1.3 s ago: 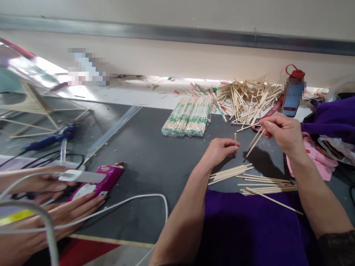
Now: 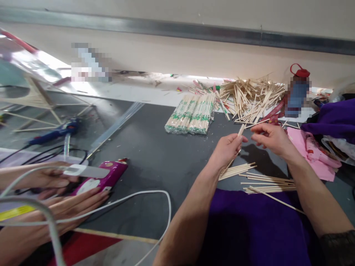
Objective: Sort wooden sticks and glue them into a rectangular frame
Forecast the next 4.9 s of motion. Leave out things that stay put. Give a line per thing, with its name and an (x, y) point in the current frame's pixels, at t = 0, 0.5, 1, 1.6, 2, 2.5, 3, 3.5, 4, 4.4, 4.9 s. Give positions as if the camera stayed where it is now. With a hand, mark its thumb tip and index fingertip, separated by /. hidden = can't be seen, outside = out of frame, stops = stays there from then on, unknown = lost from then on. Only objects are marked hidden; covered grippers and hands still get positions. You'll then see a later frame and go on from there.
bundle of wooden sticks: (237, 142) (234, 144) (232, 144) (231, 143) (234, 144) (234, 143) (236, 145) (250, 139) (239, 133) (249, 142) (251, 146)
short wooden stick: hidden hidden hidden hidden hidden (235, 168) (242, 160) hidden hidden hidden hidden
left hand: (244, 137)/(245, 143) (240, 136)/(244, 140) (238, 136)/(242, 138) (237, 135)/(241, 138) (240, 137)/(245, 140) (241, 137)/(244, 139) (245, 140)/(247, 144) (258, 140)/(259, 143) (244, 131)/(244, 130) (256, 140)/(256, 138) (259, 144)/(261, 144)
right hand: (251, 139)/(248, 137) (255, 163)/(252, 163) (253, 159)/(252, 161) (254, 162)/(252, 163) (249, 163)/(250, 165) (248, 165)/(249, 165) (255, 153)/(253, 156) (260, 137)/(253, 130) (257, 139)/(252, 136) (260, 133)/(253, 127) (254, 137)/(253, 137)

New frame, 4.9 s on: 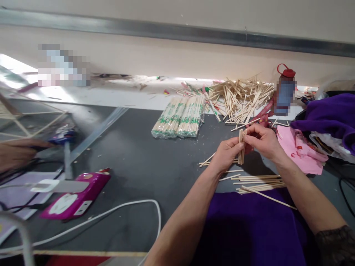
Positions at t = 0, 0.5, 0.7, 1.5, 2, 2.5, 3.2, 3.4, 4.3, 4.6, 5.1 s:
bundle of wooden sticks: (241, 146) (231, 146) (216, 132) (203, 136) (203, 137) (201, 137) (221, 139) (222, 138) (227, 138) (235, 139) (236, 141)
short wooden stick: hidden (246, 135) (245, 129) (221, 162) (217, 162) (217, 162) hidden hidden hidden hidden hidden
short wooden stick: hidden hidden hidden (216, 178) (216, 178) (209, 179) (225, 139) (225, 139) hidden hidden hidden
left hand: (248, 144)/(251, 144) (238, 146)/(243, 147) (221, 134)/(225, 134) (203, 126)/(207, 124) (204, 126)/(208, 125) (202, 126)/(205, 124) (225, 131)/(226, 131) (226, 131)/(227, 131) (232, 134)/(233, 131) (240, 139)/(244, 139) (241, 141)/(244, 144)
right hand: (244, 137)/(243, 137) (261, 125)/(261, 126) (266, 120)/(266, 125) (238, 155)/(242, 156) (232, 171)/(231, 172) (224, 178)/(224, 178) (230, 145)/(228, 145) (231, 145)/(228, 146) (239, 132)/(234, 130) (240, 131)/(231, 128) (238, 134)/(230, 132)

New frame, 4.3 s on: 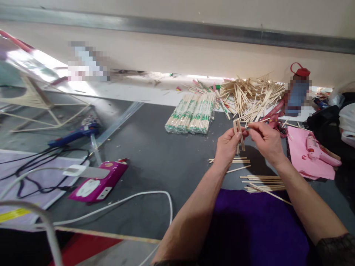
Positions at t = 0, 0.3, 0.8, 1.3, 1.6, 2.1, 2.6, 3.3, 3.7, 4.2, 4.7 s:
bundle of wooden sticks: (239, 136) (246, 137) (247, 140) (248, 141) (249, 140) (231, 133) (212, 128) (219, 130) (238, 138) (243, 138) (244, 139)
short wooden stick: hidden hidden hidden hidden hidden (257, 147) (229, 163) (231, 157) hidden hidden hidden
left hand: (243, 132)/(244, 130) (251, 137)/(254, 138) (252, 139)/(254, 143) (252, 141)/(256, 143) (254, 140)/(257, 143) (235, 129)/(238, 126) (213, 121)/(216, 118) (222, 124)/(224, 122) (243, 133)/(244, 131) (248, 137)/(251, 135) (249, 138)/(251, 137)
right hand: (251, 130)/(245, 128) (252, 129)/(243, 126) (250, 133)/(241, 130) (251, 134)/(244, 132) (252, 133)/(244, 129) (264, 122)/(262, 122) (246, 152)/(246, 153) (246, 163)/(244, 165) (246, 143)/(243, 147) (246, 143)/(245, 145) (253, 135)/(252, 139)

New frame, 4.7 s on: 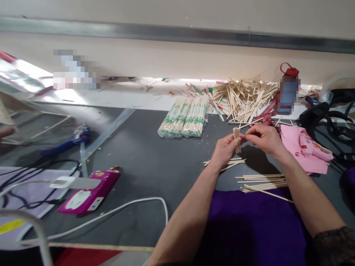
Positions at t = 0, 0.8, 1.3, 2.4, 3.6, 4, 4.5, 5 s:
left hand: (242, 138)/(244, 137) (246, 140)/(247, 144) (245, 140)/(247, 144) (244, 139)/(242, 147) (240, 137)/(242, 141) stops
right hand: (245, 135)/(245, 139) (241, 134)/(236, 137) (242, 133)/(235, 128) (239, 133)/(230, 132) (239, 133)/(235, 131) (237, 134)/(236, 138) stops

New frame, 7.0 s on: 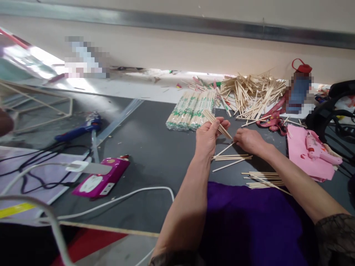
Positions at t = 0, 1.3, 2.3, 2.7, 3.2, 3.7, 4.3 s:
bundle of wooden sticks: (217, 124) (217, 125) (224, 127) (226, 129) (226, 129) (227, 129) (240, 135)
left hand: (220, 119)/(222, 120) (220, 119)/(222, 120) (227, 123)/(229, 123) (231, 124)/(232, 125) (231, 124)/(231, 125) (231, 124)/(232, 125) (246, 133)/(247, 138)
right hand: (237, 142)/(236, 142) (244, 154)/(242, 153) (247, 143)/(247, 142) (240, 137)/(244, 139) (250, 136)/(244, 136) (250, 125)/(246, 124) (243, 132)/(238, 127)

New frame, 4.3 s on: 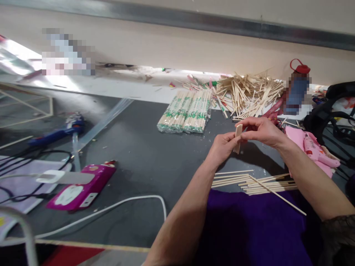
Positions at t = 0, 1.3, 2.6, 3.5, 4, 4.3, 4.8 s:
bundle of wooden sticks: (238, 138) (244, 148) (243, 142) (237, 133) (233, 124) (225, 125) (245, 127)
left hand: (244, 136)/(245, 142) (256, 147)/(253, 150) (241, 184)/(241, 177) (238, 127)/(239, 128) (236, 116)/(237, 119) (224, 117)/(226, 118) (236, 116)/(240, 118)
right hand: (241, 136)/(236, 130) (259, 135)/(251, 135) (259, 141)/(257, 142) (251, 141)/(252, 143) (248, 133)/(250, 138) (254, 113)/(254, 119) (257, 118)/(255, 123)

